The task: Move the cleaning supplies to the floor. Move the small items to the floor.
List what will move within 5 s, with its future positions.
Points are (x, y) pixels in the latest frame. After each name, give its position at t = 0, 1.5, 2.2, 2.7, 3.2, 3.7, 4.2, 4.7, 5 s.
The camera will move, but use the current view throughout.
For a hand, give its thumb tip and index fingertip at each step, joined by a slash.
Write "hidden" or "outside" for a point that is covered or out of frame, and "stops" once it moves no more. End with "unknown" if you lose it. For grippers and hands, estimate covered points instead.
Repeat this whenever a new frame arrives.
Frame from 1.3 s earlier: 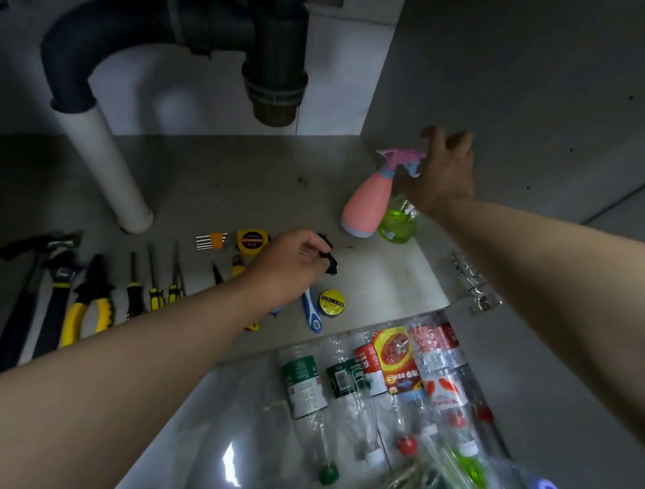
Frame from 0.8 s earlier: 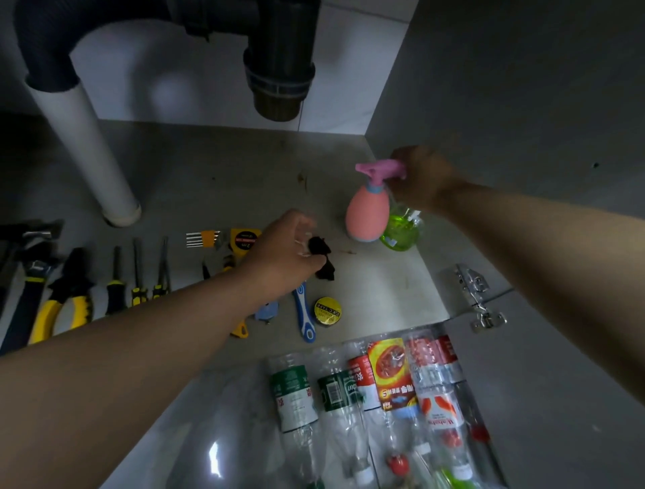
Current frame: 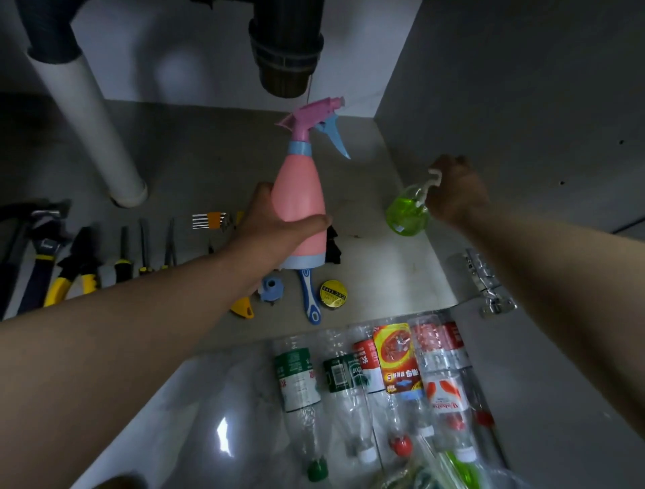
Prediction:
pink spray bottle: (299, 197) outside outside outside outside outside stops
green pump bottle: (409, 212) outside outside stops
yellow-labelled tape roll: (333, 293) (333, 293) (333, 293) (333, 293) (333, 293) (333, 293) (333, 293) (330, 295) (299, 299)
left hand: (330, 214)/(290, 185) outside outside outside outside outside (266, 383)/(278, 353) (245, 333)/(262, 322) (303, 307)/(299, 286)
right hand: (428, 189)/(430, 171) outside outside outside outside outside (398, 422)/(382, 407) (326, 313)/(327, 283) (294, 320)/(300, 283)

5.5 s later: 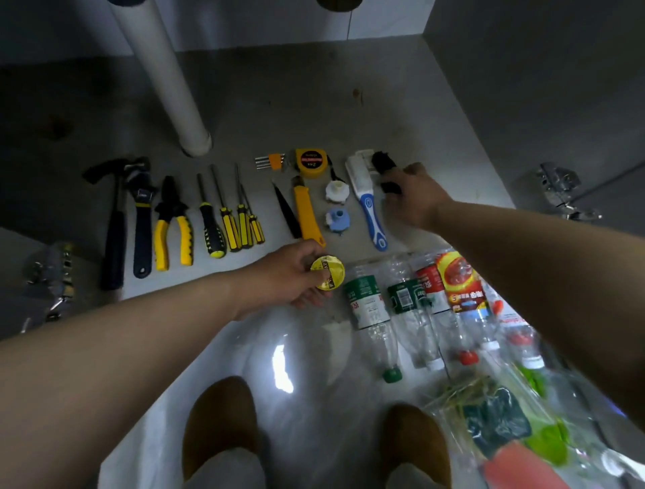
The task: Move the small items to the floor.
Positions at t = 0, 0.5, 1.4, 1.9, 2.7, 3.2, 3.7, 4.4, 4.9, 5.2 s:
yellow-labelled tape roll: (326, 272) (317, 316) (287, 289) stops
small black bundle: (387, 172) (376, 225) (326, 279) (321, 281) stops
blue and white brush: (366, 200) (366, 200) (366, 200) (366, 200) (410, 234) (332, 342) (306, 307) stops
small blue spool: (338, 219) (338, 219) (338, 219) (338, 219) (347, 225) (310, 251) (270, 340) (250, 330) (251, 300) (255, 297)
small white spool: (338, 192) (338, 192) (338, 192) (338, 192) (338, 192) (338, 192) (338, 192) (337, 209) (312, 343) (322, 333)
left hand: (329, 270)/(333, 260) (314, 314)/(319, 309) (280, 307)/(281, 289) (325, 302)/(321, 314) (332, 227)/(346, 217) (320, 265)/(322, 244) (273, 356)/(282, 338) (256, 341)/(259, 329) (253, 317)/(250, 299) (246, 326)/(250, 296)
right hand: (391, 193)/(383, 176) (388, 238)/(396, 228) (339, 289)/(344, 266) (354, 241)/(356, 251) (408, 265)/(420, 265) (354, 368)/(348, 346) (329, 306)/(320, 287) (343, 205)/(343, 199) (313, 337)/(315, 338) (334, 324)/(328, 323)

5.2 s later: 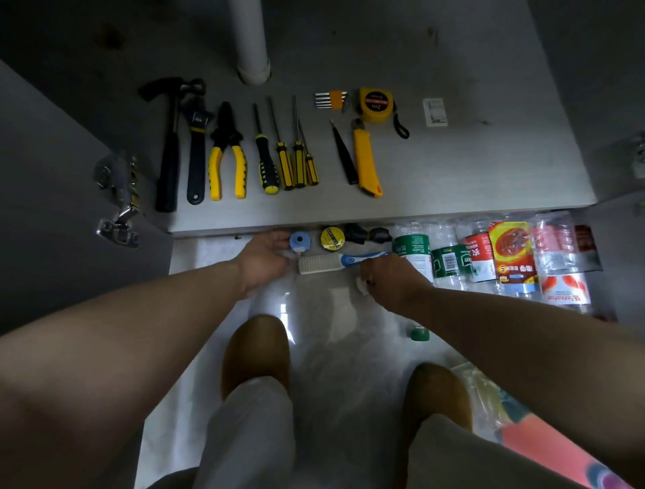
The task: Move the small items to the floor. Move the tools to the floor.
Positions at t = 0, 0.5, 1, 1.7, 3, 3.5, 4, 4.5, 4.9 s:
yellow utility knife: (366, 159) (366, 159) (367, 152) (292, 134) (282, 274) (255, 263) (242, 254) (235, 260) (241, 252)
yellow tape measure: (376, 104) (376, 104) (376, 104) (370, 105) (334, 304) (332, 285) stops
left hand: (290, 267)/(294, 240) (359, 235)/(335, 254) (341, 168)/(341, 175) (296, 115)/(309, 136) (272, 291)/(286, 272) (245, 276)/(256, 260) (225, 260)/(243, 244) (229, 269)/(242, 252) (248, 284)/(250, 245)
right hand: (375, 278)/(367, 277) (378, 215)/(379, 213) (366, 179)/(384, 177) (374, 135)/(370, 82) (336, 319)/(329, 282) (345, 335)/(323, 299) (343, 327)/(323, 302) (355, 320)/(337, 299) (354, 323)/(337, 302)

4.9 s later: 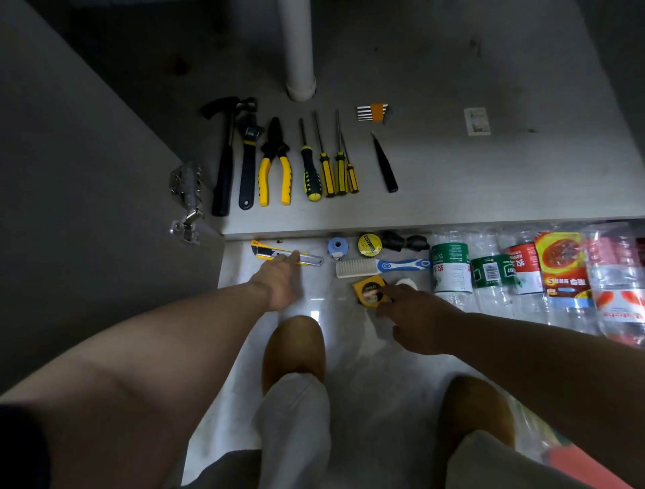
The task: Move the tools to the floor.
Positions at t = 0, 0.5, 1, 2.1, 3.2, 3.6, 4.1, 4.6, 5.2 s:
black tweezers: (385, 164) (385, 164) (382, 158) (408, 331) (365, 337) stops
thick black-handled screwdriver: (309, 165) (309, 165) (305, 150) (325, 293) (343, 308) stops
long yellow screwdriver: (324, 157) (324, 157) (324, 157) (324, 157) (324, 157) (321, 160) (323, 204) (306, 306) (308, 316)
short yellow screwdriver: (350, 166) (350, 166) (350, 166) (350, 166) (350, 166) (352, 170) (368, 193) (388, 333) (383, 337)
left hand: (289, 285)/(291, 249) (318, 268)/(324, 271) (318, 172)/(323, 149) (325, 319)/(337, 300) (335, 207)/(335, 179) (326, 187)/(329, 181) (325, 239)/(315, 225) (300, 338)/(303, 319) (307, 290)/(308, 290)
right hand: (390, 328)/(374, 307) (386, 275)/(372, 264) (394, 188)/(385, 168) (407, 339)/(421, 340) (373, 200)/(370, 189) (368, 194)/(357, 174) (378, 210)/(382, 196) (397, 343)/(401, 339) (398, 320)/(399, 314)

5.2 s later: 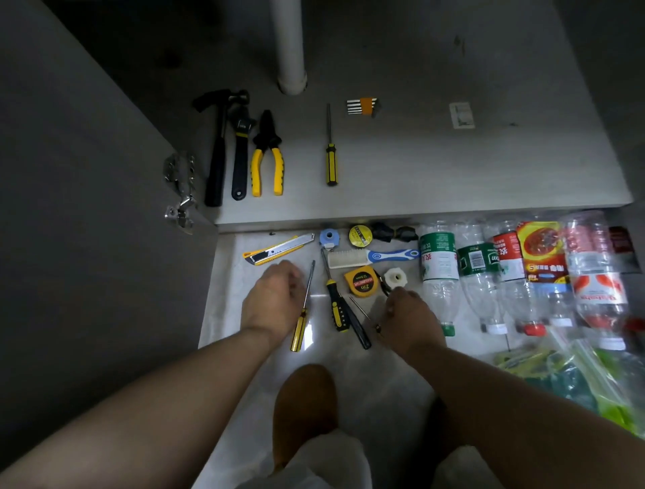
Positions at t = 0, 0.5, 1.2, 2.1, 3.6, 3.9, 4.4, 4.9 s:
long yellow screwdriver: (331, 147) (331, 149) (322, 167) (317, 294) (304, 310) stops
hex key set in orange holder: (363, 106) (363, 106) (372, 160) (396, 298) (389, 308) stops
yellow-handled pliers: (267, 150) (267, 150) (267, 150) (267, 150) (265, 147) (281, 160) (294, 172) (366, 281)
black claw hammer: (218, 145) (218, 145) (218, 145) (218, 145) (219, 142) (237, 145) (240, 163) (264, 292)
left hand: (300, 279)/(300, 278) (341, 176)/(339, 158) (319, 194)/(315, 177) (300, 322)/(312, 305) (245, 180)/(238, 150) (252, 182)/(245, 156) (251, 194)/(246, 187) (258, 334)/(259, 316)
right hand: (388, 306)/(389, 301) (377, 160)/(381, 126) (377, 192)/(377, 174) (400, 308)/(400, 307) (290, 198)/(272, 161) (303, 177)/(309, 170) (302, 207)/(327, 181) (343, 315)/(367, 284)

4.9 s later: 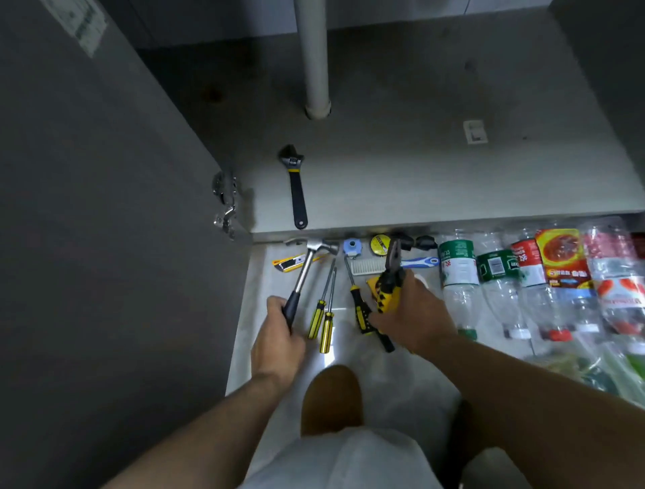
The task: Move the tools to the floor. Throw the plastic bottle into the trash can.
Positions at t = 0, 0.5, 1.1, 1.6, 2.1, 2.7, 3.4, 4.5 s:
yellow-handled pliers: (389, 279) (390, 331) (430, 360) (421, 366) stops
black claw hammer: (295, 291) (264, 302) (273, 294) stops
adjustable wrench: (295, 187) (295, 187) (295, 187) (295, 187) (297, 191) (309, 300) (304, 307) (329, 334)
left hand: (288, 332)/(290, 315) (271, 337)/(269, 320) (284, 327)/(272, 299) (298, 231)/(282, 230) (301, 211)/(288, 202) (306, 319)/(307, 316) (293, 319)/(299, 309) (482, 274)/(479, 272)
right hand: (367, 314)/(390, 286) (373, 357)/(395, 343) (400, 373)/(419, 391) (398, 332)/(411, 332) (371, 276)/(371, 280) (376, 305)/(379, 307) (379, 311)/(381, 313) (600, 301)/(636, 271)

